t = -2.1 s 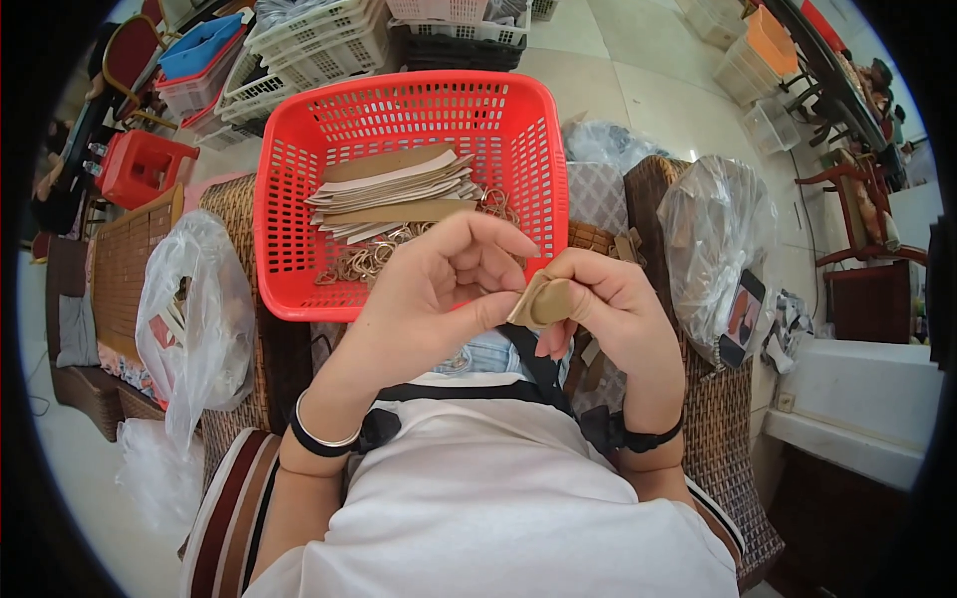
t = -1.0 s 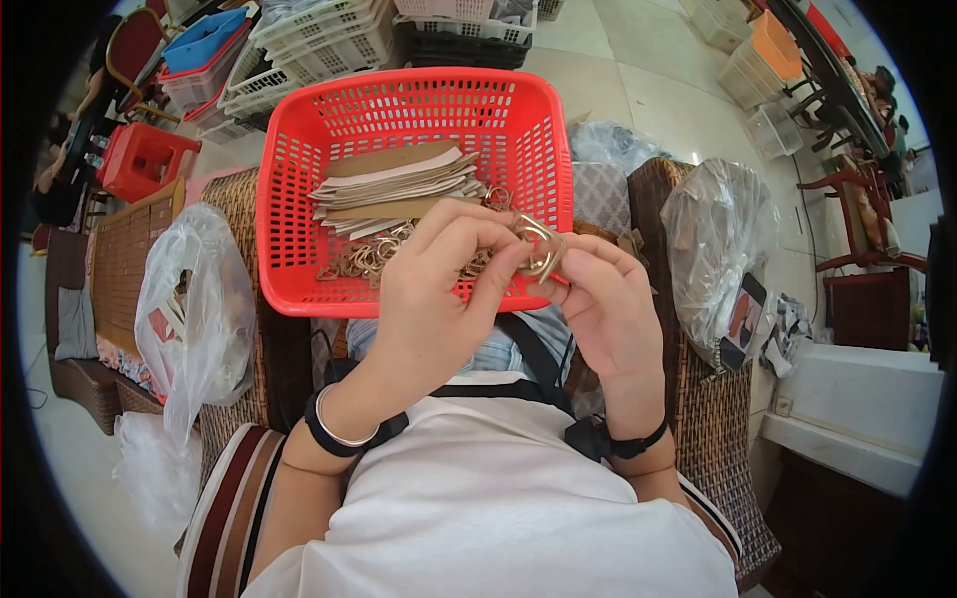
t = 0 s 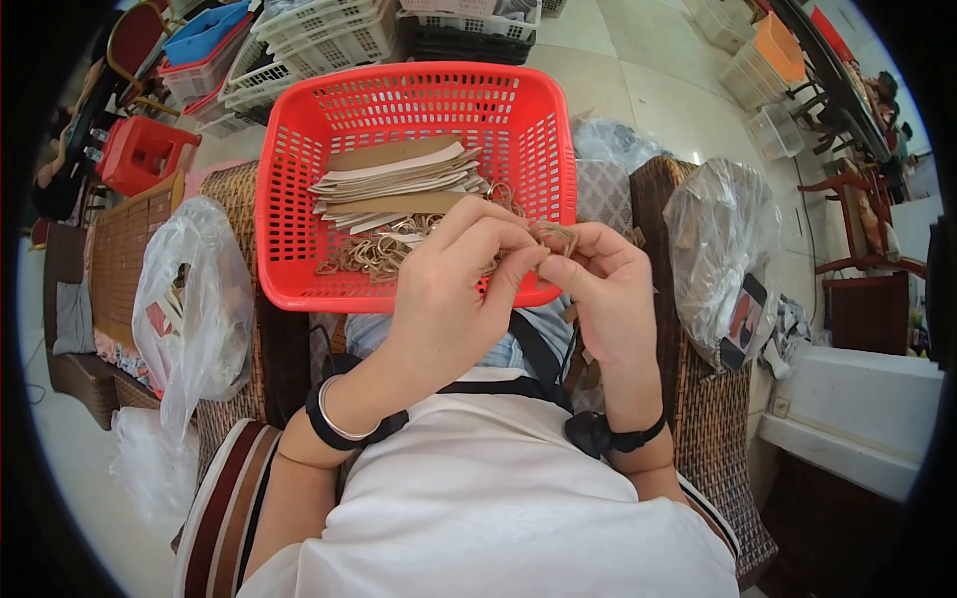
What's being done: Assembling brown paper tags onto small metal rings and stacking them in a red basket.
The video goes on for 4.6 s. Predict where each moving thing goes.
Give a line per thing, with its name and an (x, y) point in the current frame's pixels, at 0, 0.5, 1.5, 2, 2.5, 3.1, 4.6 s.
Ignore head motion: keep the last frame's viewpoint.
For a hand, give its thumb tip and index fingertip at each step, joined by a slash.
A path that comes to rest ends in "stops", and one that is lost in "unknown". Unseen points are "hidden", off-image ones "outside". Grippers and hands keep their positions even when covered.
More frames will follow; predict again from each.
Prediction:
brown tag strip: (535, 239) (548, 240) (553, 238) (592, 270) (578, 256) (549, 266) (571, 268)
metal ring buckle: (553, 238) (574, 212) (576, 236) (552, 267) (548, 243) (553, 223) (564, 268)
left hand: (533, 253)/(523, 248) (525, 261)/(514, 253) (529, 281)/(542, 245) (538, 235)/(560, 238) (536, 260)/(527, 244) (534, 256)/(533, 240) (547, 277)/(546, 267)
right hand: (551, 261)/(558, 230) (576, 236)/(581, 224) (574, 244)/(591, 243) (591, 269)/(581, 251) (598, 262)/(588, 224) (588, 256)/(586, 283) (674, 249)/(666, 233)

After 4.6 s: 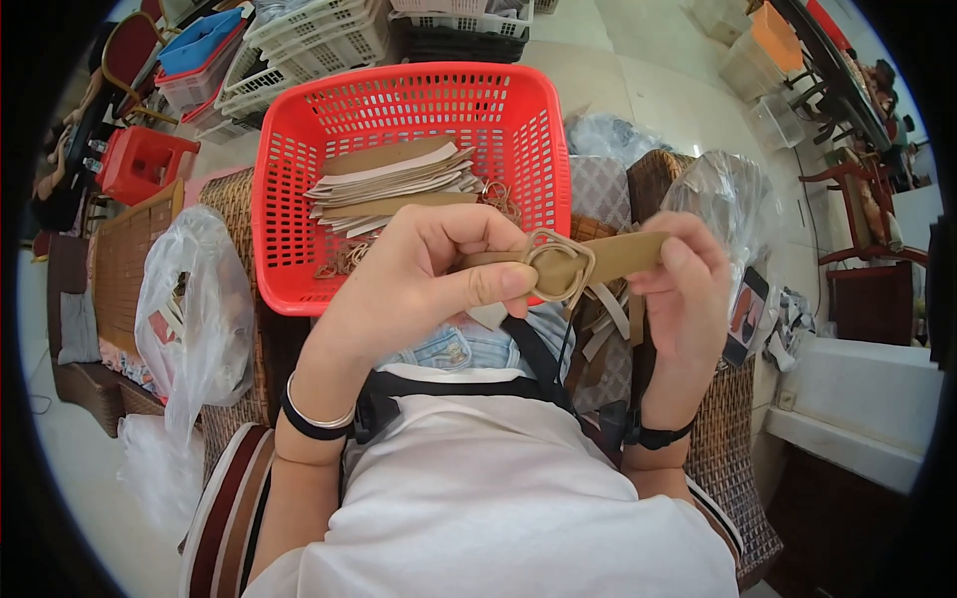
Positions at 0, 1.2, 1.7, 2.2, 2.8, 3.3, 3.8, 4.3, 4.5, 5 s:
brown tag strip: (565, 266) (609, 299) hidden hidden hidden hidden hidden hidden hidden hidden
metal ring buckle: (558, 266) (613, 269) hidden hidden hidden hidden hidden hidden hidden hidden
brown tag strip: (386, 155) (438, 146) (439, 136) (462, 201) (495, 228) (508, 274) (532, 269) (517, 257) (528, 235) (398, 186)
metal ring buckle: hidden hidden hidden (526, 222) (557, 241) (551, 257) (539, 261) (532, 254) (547, 233) (525, 226)
left hand: (532, 278)/(533, 268) (435, 163)/(427, 156) (424, 135)/(426, 125) (451, 206)/(459, 192) (493, 237)/(499, 219) (514, 283)/(519, 266) (531, 272)/(540, 263) (518, 240)/(525, 211) (536, 255)/(518, 246) (509, 240)/(494, 241)
right hand: (666, 245)/(658, 228) (635, 234)/(643, 214) (495, 186)/(494, 178) (535, 215)/(530, 189) (569, 240)/(558, 206) (574, 240)/(556, 231) (560, 247)/(547, 241) (550, 250)/(552, 241) (558, 241)/(563, 227) (541, 257)/(528, 215)

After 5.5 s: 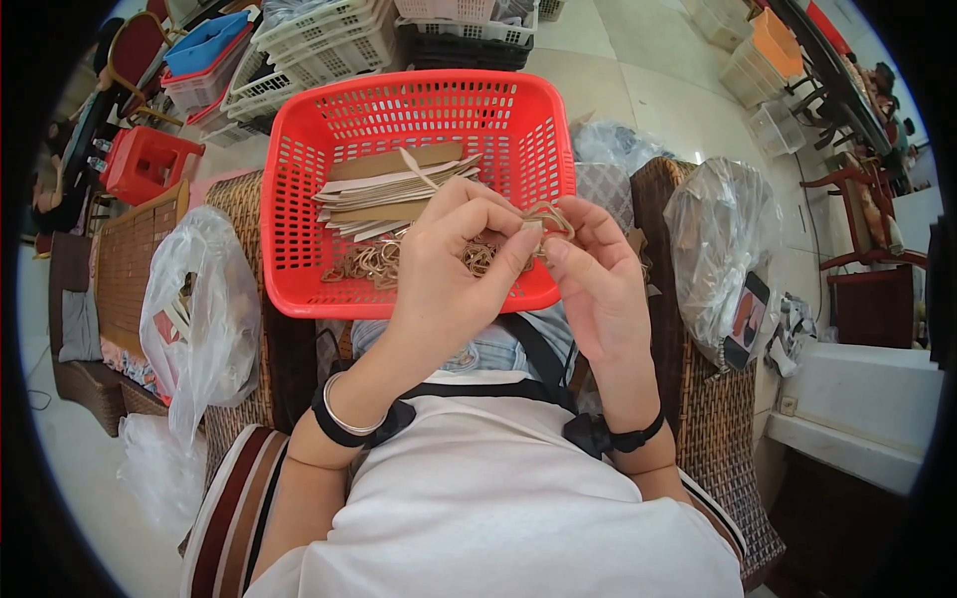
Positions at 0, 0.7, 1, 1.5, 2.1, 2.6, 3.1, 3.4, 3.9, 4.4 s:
brown tag strip: (426, 179) (569, 223) (560, 228) (545, 246) (606, 262) (575, 244) (580, 273) (590, 275) (585, 300) (617, 281)
metal ring buckle: (547, 224) (587, 210) (585, 219) (573, 235) (574, 249) (556, 215) (586, 243) (595, 258) (594, 283) (637, 260)
left hand: (533, 237)/(520, 236) (535, 255)/(521, 247) (524, 246)/(529, 223) (541, 267)/(541, 232) (547, 257)/(554, 257) (536, 252)/(536, 232) (539, 260)/(555, 241) (543, 270)/(568, 253) (553, 300)/(562, 282) (582, 262)/(581, 255)
right hand: (557, 248)/(564, 202) (584, 231)/(589, 225) (580, 240)/(588, 230) (571, 245)/(579, 241) (599, 258)/(582, 235) (620, 255)/(607, 255) (604, 267)/(606, 283) (603, 266)/(598, 279) (624, 260)/(603, 259) (649, 247)/(658, 179)

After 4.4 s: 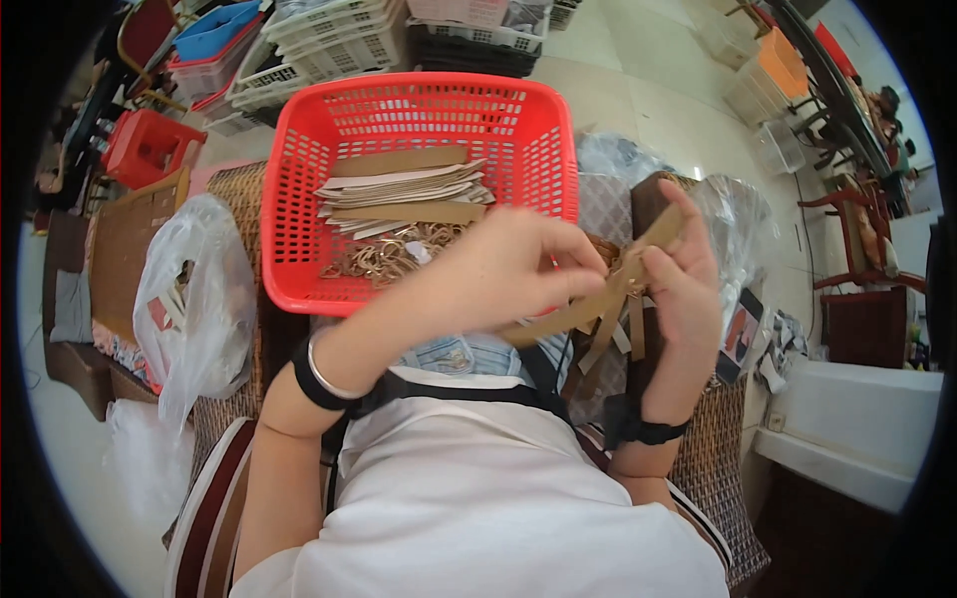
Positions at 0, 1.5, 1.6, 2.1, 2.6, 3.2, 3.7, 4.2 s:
brown tag strip: (396, 160) (403, 194) (415, 190) (421, 184) (463, 240) (484, 261) (478, 226) (480, 238)
metal ring buckle: hidden (488, 200) (490, 206) (470, 221) (510, 239) (515, 254) (491, 216) (513, 224)
left hand: (580, 270)/(579, 263) (413, 172)/(420, 168) (417, 171)/(430, 168) (445, 210)/(454, 197) (457, 232)/(470, 217) (472, 255)/(477, 249) (473, 229)/(474, 223) (475, 238)/(479, 228)
right hand: (646, 258)/(658, 191) (510, 221)/(513, 215) (511, 224)/(510, 212) (496, 242)/(498, 213) (528, 233)/(520, 206) (525, 237)/(503, 225) (521, 221)/(496, 207) (530, 243)/(525, 218)

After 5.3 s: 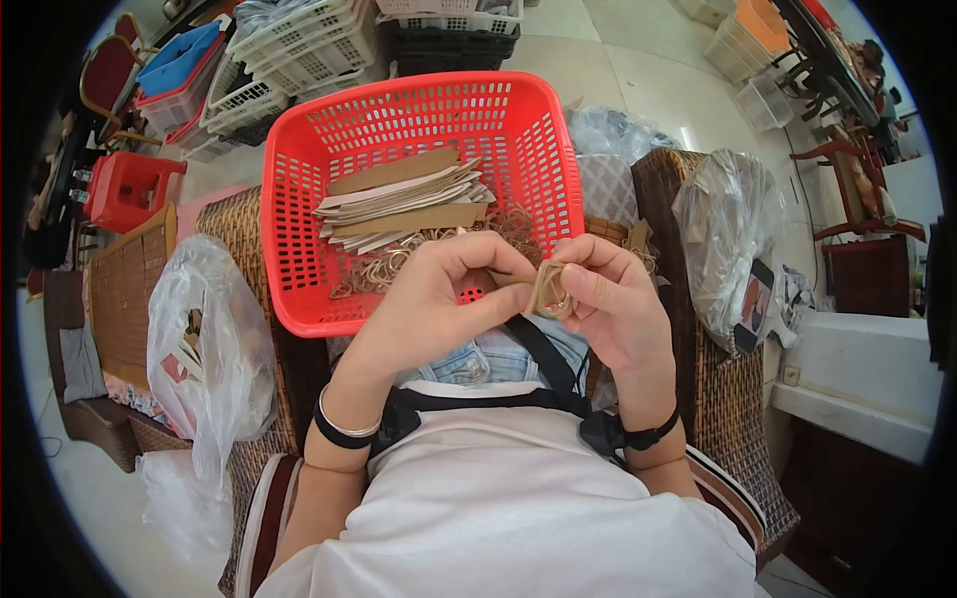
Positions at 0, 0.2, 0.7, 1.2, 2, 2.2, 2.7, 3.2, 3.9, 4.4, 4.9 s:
brown tag strip: (511, 280) (511, 284) (549, 277) (517, 261) (496, 259) (494, 256) (521, 257) (562, 236) (565, 243) (609, 280) (586, 269)
metal ring buckle: (550, 290) (551, 290) (544, 274) (551, 249) (517, 246) (527, 244) (550, 245) (571, 230) (578, 246) (574, 246) (547, 262)
left hand: (528, 300)/(532, 289) (529, 314)/(533, 292) (526, 284)/(525, 242) (542, 276)/(518, 260) (496, 256)/(486, 250) (505, 252)/(492, 248) (527, 264)/(517, 258) (537, 275)/(516, 261) (526, 276)/(508, 277) (494, 298)/(500, 196) (534, 293)/(533, 277)
right hand: (574, 265)/(558, 257) (573, 267)/(558, 258) (578, 262)/(566, 252) (571, 253)/(569, 233) (543, 268)/(547, 218) (541, 263)/(548, 216) (544, 261)/(549, 243) (565, 251)/(574, 243) (567, 255)/(580, 255) (588, 256)/(595, 238) (573, 267)/(560, 239)

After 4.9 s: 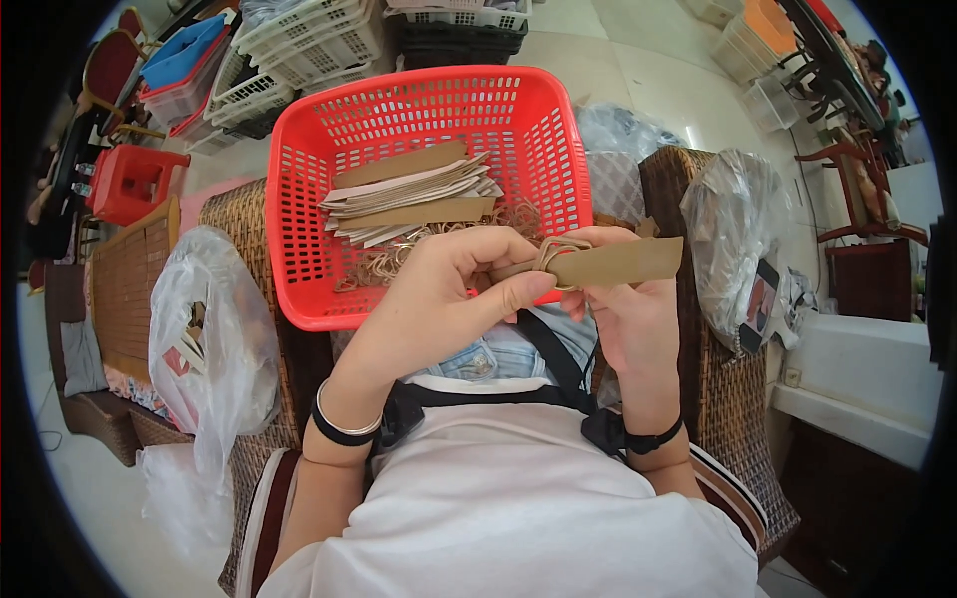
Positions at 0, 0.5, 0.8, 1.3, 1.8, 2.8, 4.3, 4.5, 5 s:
brown tag strip: (598, 265) (553, 268) (540, 253) (595, 282) (602, 250) hidden hidden hidden hidden
metal ring buckle: (559, 257) (556, 233) (546, 232) (600, 273) hidden hidden hidden hidden hidden
brown tag strip: hidden (391, 166) (391, 166) (391, 166) (391, 166) (441, 151) (523, 289) (527, 307) (531, 297)
metal ring buckle: hidden hidden hidden hidden hidden hidden (539, 284) (536, 296) (521, 291)
left hand: (546, 288)/(544, 272) (525, 256)/(528, 238) (514, 248)/(521, 237) (558, 288)/(568, 280) (586, 265)/(580, 262) (429, 142)/(434, 135) (507, 296)/(511, 276) (516, 320)/(515, 304) (499, 297)/(501, 285)
right hand: (585, 263)/(571, 234) (577, 261)/(573, 285) (566, 239)/(563, 256) (629, 244)/(610, 257) (618, 242)/(596, 225) (519, 201)/(516, 196) (559, 271)/(512, 244) (555, 279)/(508, 257) (545, 288)/(496, 257)

